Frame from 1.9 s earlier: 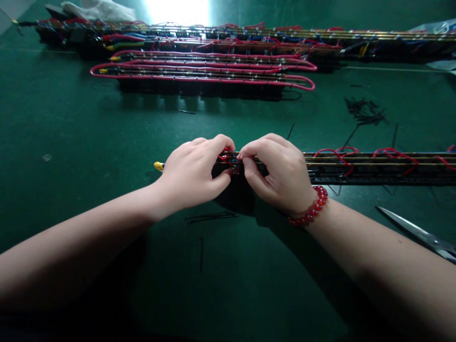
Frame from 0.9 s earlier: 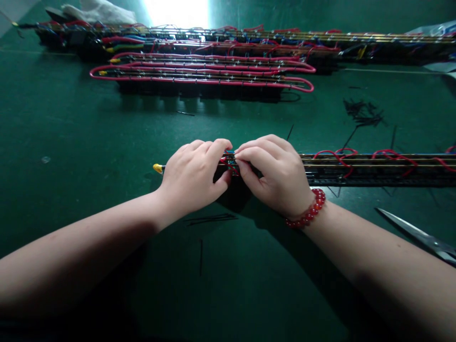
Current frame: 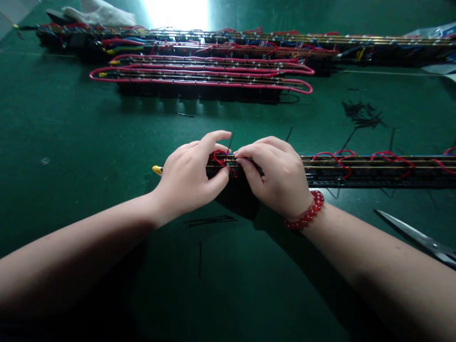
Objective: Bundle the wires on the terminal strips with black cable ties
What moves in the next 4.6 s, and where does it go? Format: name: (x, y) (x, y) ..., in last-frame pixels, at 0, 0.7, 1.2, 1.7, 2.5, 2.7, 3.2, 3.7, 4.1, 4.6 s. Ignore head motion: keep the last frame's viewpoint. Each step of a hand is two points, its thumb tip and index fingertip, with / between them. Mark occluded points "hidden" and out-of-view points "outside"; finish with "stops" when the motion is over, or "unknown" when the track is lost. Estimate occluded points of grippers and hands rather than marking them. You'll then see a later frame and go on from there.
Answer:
black cable tie: (230, 145) (235, 153) (234, 155) (238, 154) (238, 153) (238, 153) stops
left hand: (222, 166)/(231, 137) (224, 169)/(232, 151) (222, 168)/(232, 149) (226, 166)/(234, 153) stops

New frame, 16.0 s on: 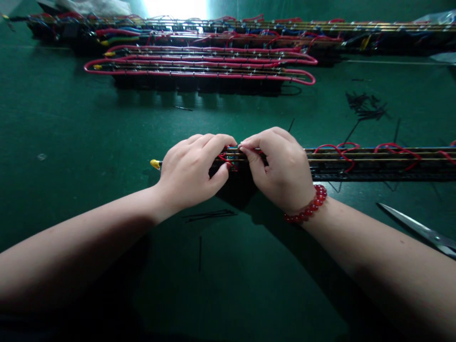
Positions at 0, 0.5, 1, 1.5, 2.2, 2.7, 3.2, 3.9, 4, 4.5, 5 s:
right hand: (246, 146)/(241, 153) (244, 148)/(240, 150) (242, 143)/(237, 145) (241, 147)/(234, 147) (245, 147)/(239, 148) (244, 147)/(235, 146) (243, 154)/(238, 149) (243, 148)/(237, 154) (243, 149)/(237, 155) (249, 146)/(243, 152) (251, 156)/(240, 145)

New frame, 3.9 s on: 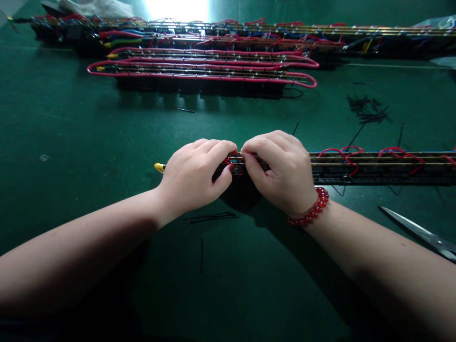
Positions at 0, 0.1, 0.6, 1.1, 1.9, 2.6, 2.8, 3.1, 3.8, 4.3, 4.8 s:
left hand: (228, 165)/(232, 153) (228, 165)/(232, 154) (228, 165)/(232, 154) (228, 165)/(231, 150) (227, 166)/(231, 152) (228, 166)/(231, 152) (227, 166)/(232, 149) (227, 167)/(230, 155) (227, 168)/(227, 165) (228, 168)/(233, 155) (229, 167)/(233, 158)
right hand: (245, 151)/(239, 157) (245, 152)/(239, 158) (252, 149)/(246, 155) (253, 159)/(242, 148) (244, 168)/(234, 161) (240, 157)/(234, 158) (240, 153)/(237, 153) (244, 151)/(243, 157) (243, 155)/(245, 164) (242, 153)/(243, 159) (243, 151)/(244, 158)

